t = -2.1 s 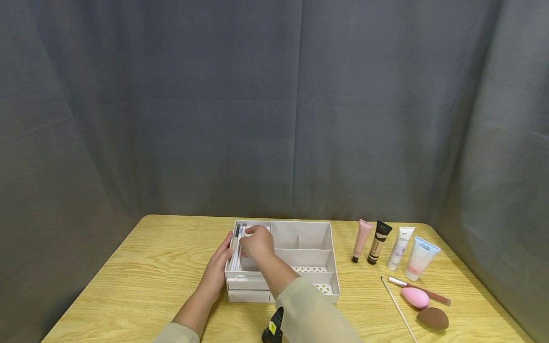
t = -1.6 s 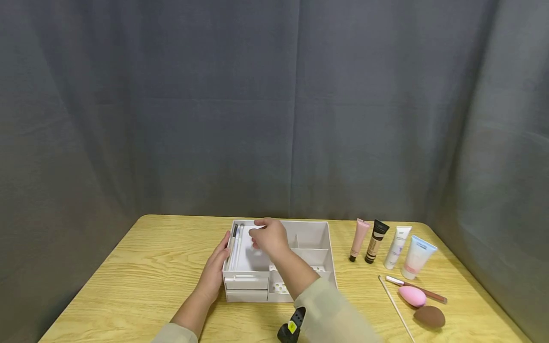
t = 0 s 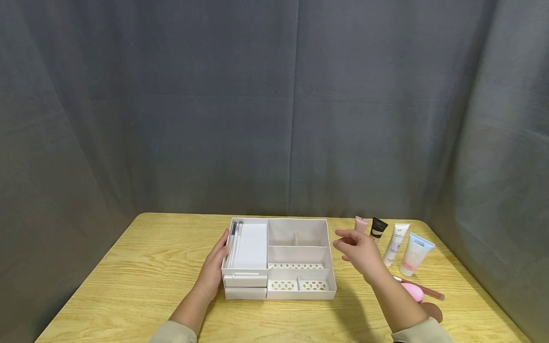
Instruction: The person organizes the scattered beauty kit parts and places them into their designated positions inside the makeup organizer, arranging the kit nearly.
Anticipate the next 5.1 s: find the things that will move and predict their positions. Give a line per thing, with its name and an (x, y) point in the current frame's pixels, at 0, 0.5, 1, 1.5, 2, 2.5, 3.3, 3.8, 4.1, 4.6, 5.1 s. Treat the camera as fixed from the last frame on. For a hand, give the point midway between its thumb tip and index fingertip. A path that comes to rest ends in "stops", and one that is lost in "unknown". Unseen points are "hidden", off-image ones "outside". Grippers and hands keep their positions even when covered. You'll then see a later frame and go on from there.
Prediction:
slim white makeup brush: (393, 303) (393, 303) (393, 303) (393, 303) (397, 306) (397, 310) (393, 308) (380, 300) (368, 292) (353, 284) (334, 268)
right hand: (332, 234) (361, 250) (376, 266) (378, 276) (378, 279) (377, 286) (371, 281) (362, 271) (351, 264) (338, 257) (323, 244)

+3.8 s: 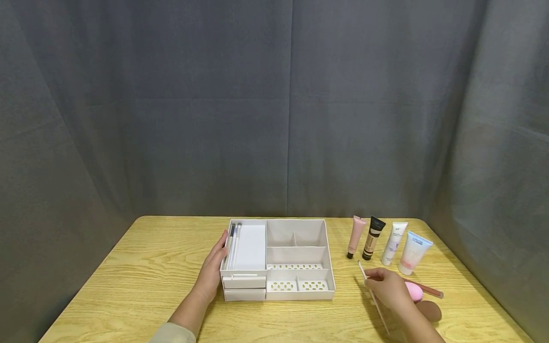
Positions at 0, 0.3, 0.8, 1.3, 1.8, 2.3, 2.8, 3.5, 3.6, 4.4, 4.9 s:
slim white makeup brush: (374, 298) (362, 290) (346, 283) (329, 267) (306, 250) (281, 237) (257, 235) (242, 241) (240, 242) (238, 247) (238, 247)
right hand: (361, 270) (350, 263) (337, 257) (322, 244) (304, 228) (282, 217) (261, 215) (246, 224) (246, 224) (245, 233) (246, 233)

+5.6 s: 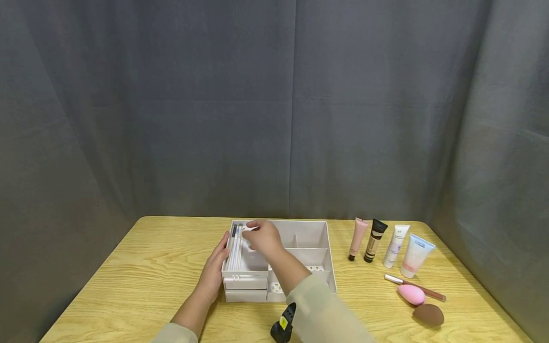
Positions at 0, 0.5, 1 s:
right hand: (248, 227) (264, 218) (296, 209)

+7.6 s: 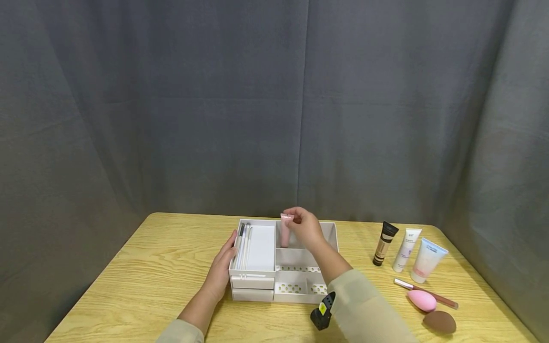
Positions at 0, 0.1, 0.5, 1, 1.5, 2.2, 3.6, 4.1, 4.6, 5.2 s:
right hand: (286, 214) (285, 215) (286, 217) (285, 219) (286, 219) (289, 219) (338, 211) (360, 214) (376, 218) (386, 223)

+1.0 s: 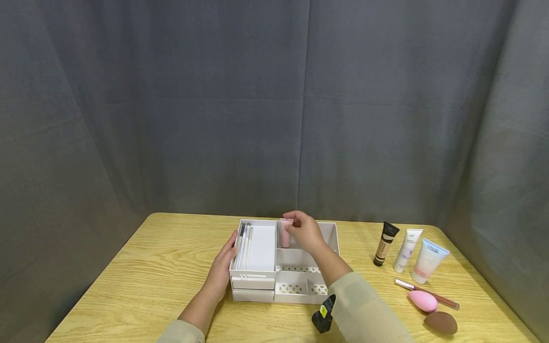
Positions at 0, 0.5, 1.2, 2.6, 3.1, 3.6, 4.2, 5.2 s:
right hand: (285, 219) (286, 220) (289, 219) (339, 211) (360, 214) (376, 219) (387, 223) (384, 226)

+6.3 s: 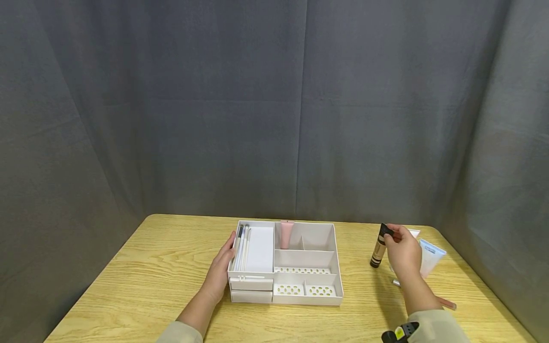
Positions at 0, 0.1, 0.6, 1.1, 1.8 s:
black and beige foundation tube: (380, 246) (380, 246) (377, 244) (372, 237) (361, 218)
right hand: (382, 228) (382, 227) (381, 224) (378, 215) (368, 197)

